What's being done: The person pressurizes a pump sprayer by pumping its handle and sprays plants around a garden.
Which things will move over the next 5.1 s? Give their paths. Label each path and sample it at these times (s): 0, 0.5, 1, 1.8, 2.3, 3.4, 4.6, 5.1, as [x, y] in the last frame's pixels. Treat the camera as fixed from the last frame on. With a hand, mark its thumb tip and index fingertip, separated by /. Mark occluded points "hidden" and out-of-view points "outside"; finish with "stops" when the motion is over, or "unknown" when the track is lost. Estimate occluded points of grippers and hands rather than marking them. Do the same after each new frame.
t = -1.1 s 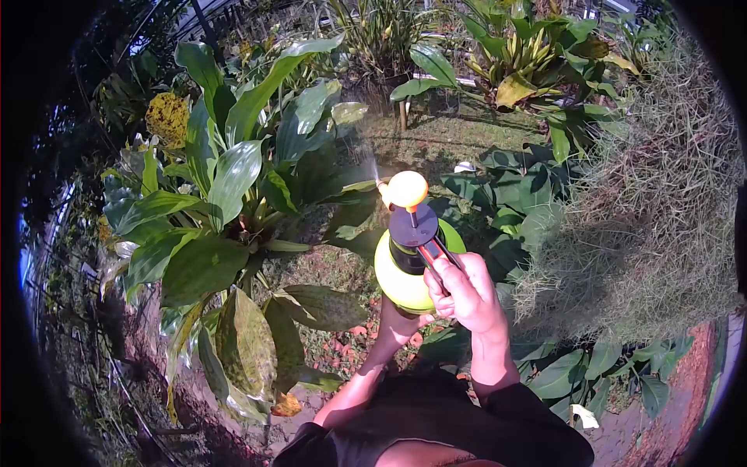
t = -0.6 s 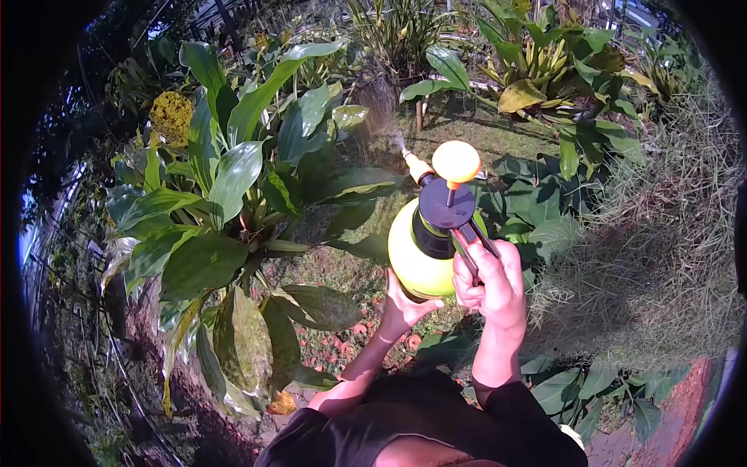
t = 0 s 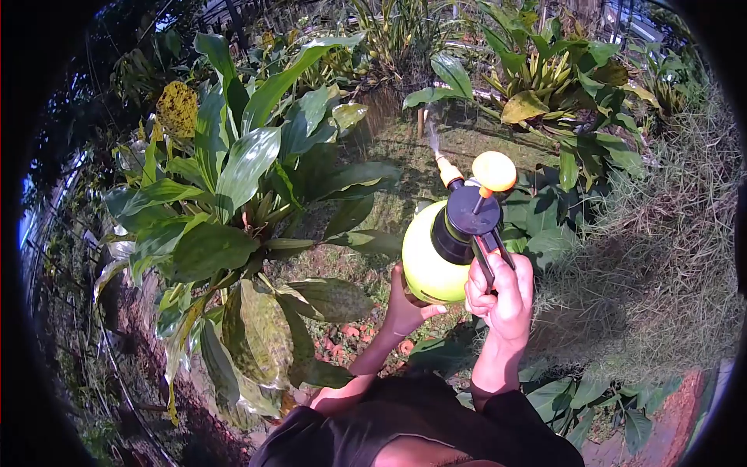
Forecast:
neon yellow-green pump sprayer: [453, 239] [436, 296] [382, 448] outside outside [183, 454] [167, 426] [139, 374]
left hand: [445, 310]/[410, 258] [437, 339]/[397, 285] [376, 443]/[335, 381] outside outside [210, 457]/[209, 421] [197, 443]/[198, 417] [163, 399]/[163, 375]
right hand: [494, 252]/[479, 287] [480, 360]/[464, 363] outside outside unknown

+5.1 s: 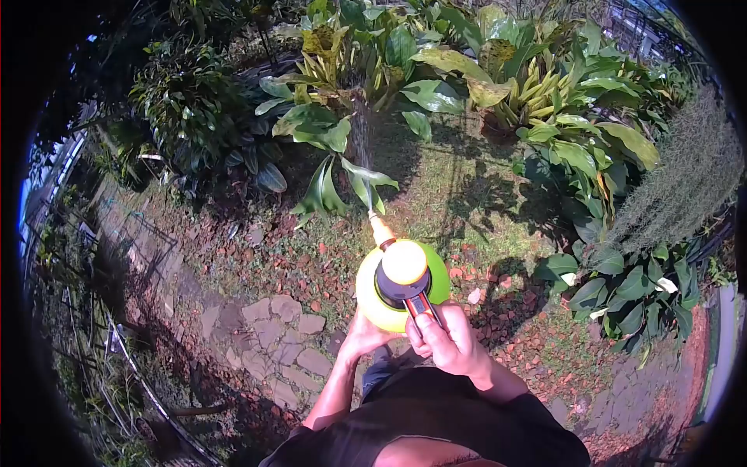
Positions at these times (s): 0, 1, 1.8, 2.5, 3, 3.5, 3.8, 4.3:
neon yellow-green pump sprayer: [403, 284] [324, 322] [272, 337] [268, 270] [318, 258] [395, 155] [394, 105] [320, 61]
left hand: [409, 335]/[394, 296] [344, 369]/[335, 332] [300, 373]/[290, 317] [273, 327]/[280, 267] [310, 319]/[319, 258] [374, 239]/[363, 167] [386, 197]/[363, 136] [338, 141]/[340, 88]
right hand: [419, 317]/[421, 343] [315, 334]/[316, 354] [235, 397]/[251, 408] [237, 291]/[232, 309] [300, 270]/[288, 293] [405, 150]/[380, 187] [448, 51]/[423, 71] [283, 2]/[277, 25]

